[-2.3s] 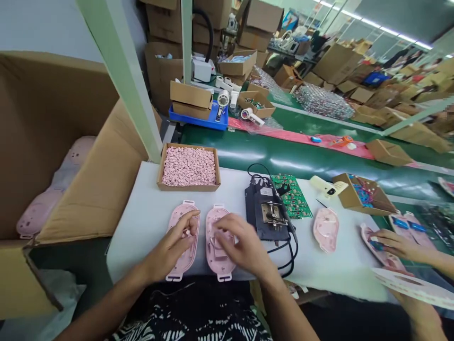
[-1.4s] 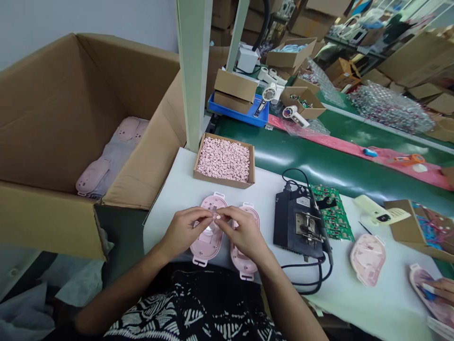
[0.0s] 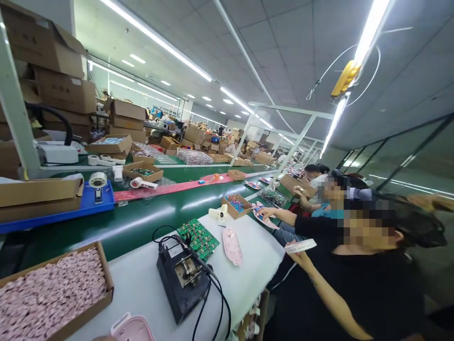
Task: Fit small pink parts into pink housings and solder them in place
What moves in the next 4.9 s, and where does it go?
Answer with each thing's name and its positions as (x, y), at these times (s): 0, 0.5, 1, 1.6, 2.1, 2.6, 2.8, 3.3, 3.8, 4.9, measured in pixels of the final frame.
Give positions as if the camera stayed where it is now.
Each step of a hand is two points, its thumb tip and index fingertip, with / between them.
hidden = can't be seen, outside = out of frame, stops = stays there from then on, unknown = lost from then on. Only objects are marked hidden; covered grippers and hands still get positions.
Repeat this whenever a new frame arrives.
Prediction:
black soldering iron: (199, 261) (199, 261) (199, 261) (199, 261) (202, 272) (211, 254) (170, 336) outside outside outside

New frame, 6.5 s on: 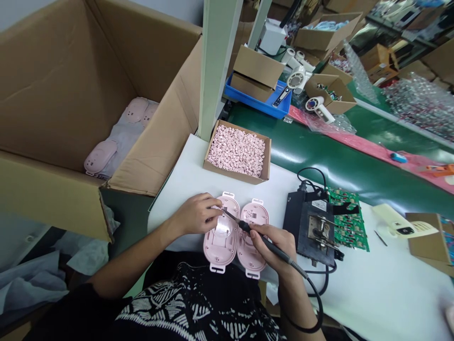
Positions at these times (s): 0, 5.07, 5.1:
black soldering iron: (262, 239) (374, 250) (376, 249)
left hand: (218, 216)/(222, 215) (225, 247)/(239, 246) (225, 247)/(239, 246)
right hand: (253, 231)/(249, 231) (355, 239)/(358, 230) (362, 238)/(367, 228)

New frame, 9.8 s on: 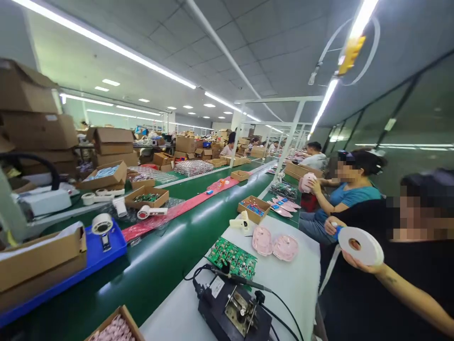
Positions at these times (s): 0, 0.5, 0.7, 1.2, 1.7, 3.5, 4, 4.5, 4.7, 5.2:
right hand: (361, 251)/(338, 254) (315, 277)/(302, 271) unknown

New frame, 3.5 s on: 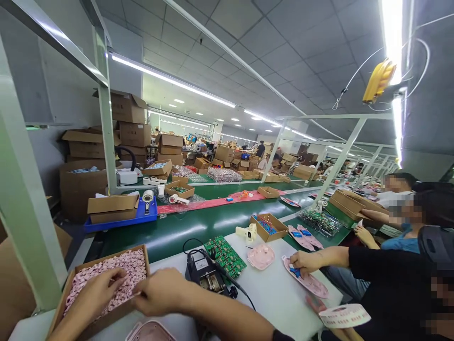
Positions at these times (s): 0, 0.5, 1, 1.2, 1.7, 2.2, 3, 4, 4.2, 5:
small pink plastic part: hidden hidden hidden hidden hidden hidden (158, 336) (152, 338) (143, 336) outside
right hand: (132, 309)/(137, 304) (93, 323)/(103, 311) (111, 313)/(110, 314) (119, 311)/(117, 316) (137, 306)/(122, 320) (137, 291)/(130, 299) (163, 339)/outside outside (147, 338)/(146, 334) outside

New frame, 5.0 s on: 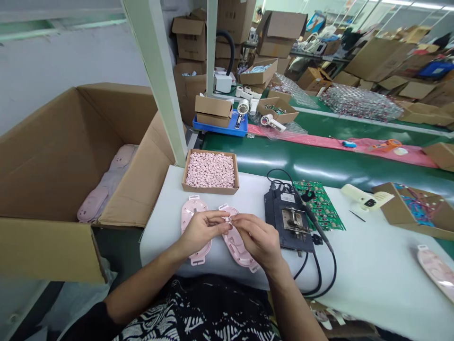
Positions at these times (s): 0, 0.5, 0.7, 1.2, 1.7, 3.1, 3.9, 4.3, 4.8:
small pink plastic part: (231, 220) (240, 221) (240, 225) (243, 221) (242, 230) (234, 218) hidden hidden hidden
left hand: (232, 227)/(231, 215) (240, 230)/(241, 220) (242, 232)/(247, 226) (242, 231)/(243, 227) (244, 237)/(237, 231) (237, 225)/(238, 216) (217, 185)/(218, 174) (222, 241)/(224, 235) (223, 234)/(225, 224)
right hand: (240, 226)/(231, 226) (249, 231)/(240, 231) (249, 232)/(238, 232) (249, 225)/(248, 224) (245, 230)/(249, 225) (237, 217)/(235, 217) (239, 212)/(234, 207) (228, 223)/(221, 221) (236, 220)/(226, 216)

